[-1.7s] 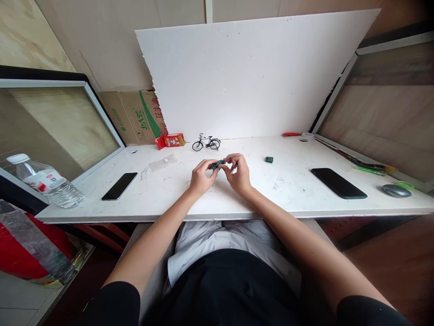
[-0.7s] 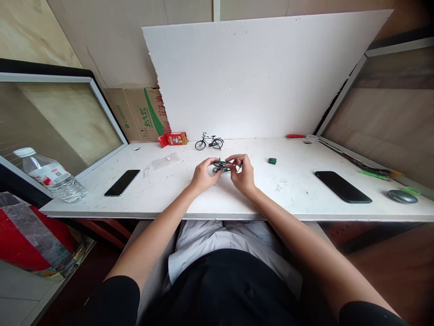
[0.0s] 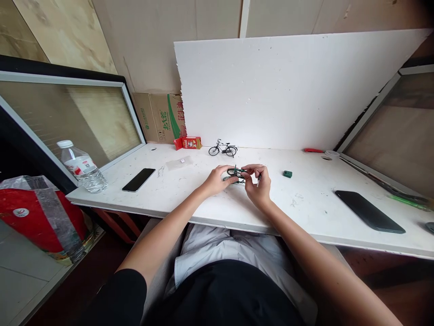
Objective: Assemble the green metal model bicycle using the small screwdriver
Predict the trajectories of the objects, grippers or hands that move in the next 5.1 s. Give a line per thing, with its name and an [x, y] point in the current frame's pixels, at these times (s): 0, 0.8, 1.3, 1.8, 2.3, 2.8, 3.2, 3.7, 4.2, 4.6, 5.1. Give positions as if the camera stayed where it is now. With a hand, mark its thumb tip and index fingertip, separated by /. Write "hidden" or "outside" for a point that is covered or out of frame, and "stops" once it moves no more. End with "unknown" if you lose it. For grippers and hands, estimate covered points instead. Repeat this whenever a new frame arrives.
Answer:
green metal model bicycle: [235, 175] [231, 176] [227, 183] [226, 185] [227, 184] [226, 184] [201, 166] [191, 167] [187, 165] [187, 166] [192, 168]
small black screwdriver: [247, 170] [248, 169] [248, 170] [248, 170] [247, 169] [247, 171] [246, 177] [239, 183] hidden hidden hidden
left hand: [239, 179]/[237, 169] [236, 176]/[239, 165] [237, 176]/[238, 170] [236, 172]/[238, 172] [237, 172]/[236, 175] [237, 172]/[235, 175] [209, 154]/[208, 155] [198, 155]/[196, 158] [194, 153]/[193, 155] [195, 154]/[192, 157] [201, 155]/[198, 159]
right hand: [246, 173]/[253, 177] [244, 171]/[258, 174] [243, 171]/[257, 173] [243, 171]/[256, 174] [243, 172]/[255, 174] [244, 171]/[255, 174] [242, 176]/[243, 187] [236, 182]/[241, 179] unknown

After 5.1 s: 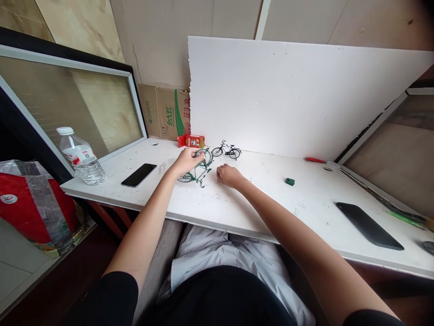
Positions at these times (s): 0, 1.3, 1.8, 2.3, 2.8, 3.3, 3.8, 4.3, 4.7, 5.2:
green metal model bicycle: [197, 168] [224, 193] [223, 193] [223, 193] [223, 194] stops
left hand: [208, 155]/[204, 159] [240, 177]/[238, 179] [240, 178]/[234, 182] [239, 179]/[234, 183] [239, 179]/[234, 183] [238, 179]/[231, 183] [241, 182]/[233, 185] [242, 182]/[234, 186] [239, 180]/[232, 179] [238, 184]/[234, 184]
right hand: [220, 176]/[219, 178] [240, 176]/[238, 178] [240, 177]/[240, 181] [240, 178]/[239, 181] [240, 179]/[240, 182] [239, 179]/[239, 180] [241, 179]/[239, 182] [241, 179]/[239, 182] stops

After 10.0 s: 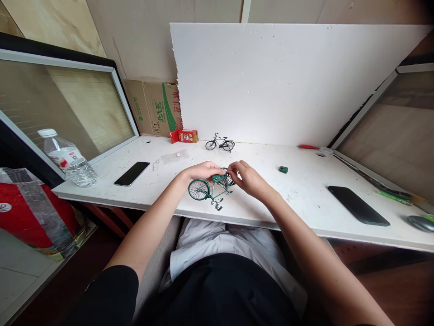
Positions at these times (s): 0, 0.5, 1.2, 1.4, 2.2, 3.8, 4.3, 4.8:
green metal model bicycle: [210, 186] [210, 186] [213, 184] [214, 185] [213, 185] [219, 185] stops
left hand: [229, 174]/[226, 178] [231, 172]/[226, 176] [232, 166]/[224, 173] [232, 166]/[225, 173] [232, 167]/[227, 174] [234, 167]/[231, 171] [235, 168]/[234, 172] [235, 170]/[232, 174]

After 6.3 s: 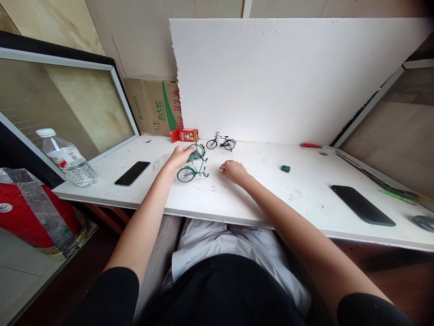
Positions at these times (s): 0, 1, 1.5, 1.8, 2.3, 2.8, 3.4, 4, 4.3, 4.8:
green metal model bicycle: [193, 164] [187, 163] [188, 162] [189, 162] [188, 163] [193, 164] [215, 158] [233, 163] stops
left hand: [198, 147]/[197, 153] [190, 147]/[190, 152] [191, 145]/[191, 149] [192, 147]/[191, 150] [191, 148]/[190, 151] [195, 150]/[193, 154] [213, 145]/[211, 150] [234, 158]/[232, 155] [240, 164]/[237, 156] [238, 164]/[236, 156]
right hand: [224, 172]/[221, 171] [214, 165]/[215, 165] [222, 167]/[219, 168] [223, 168]/[218, 168] [218, 169]/[215, 169] [217, 166]/[215, 166] [237, 160]/[237, 167] [239, 157]/[237, 159] stops

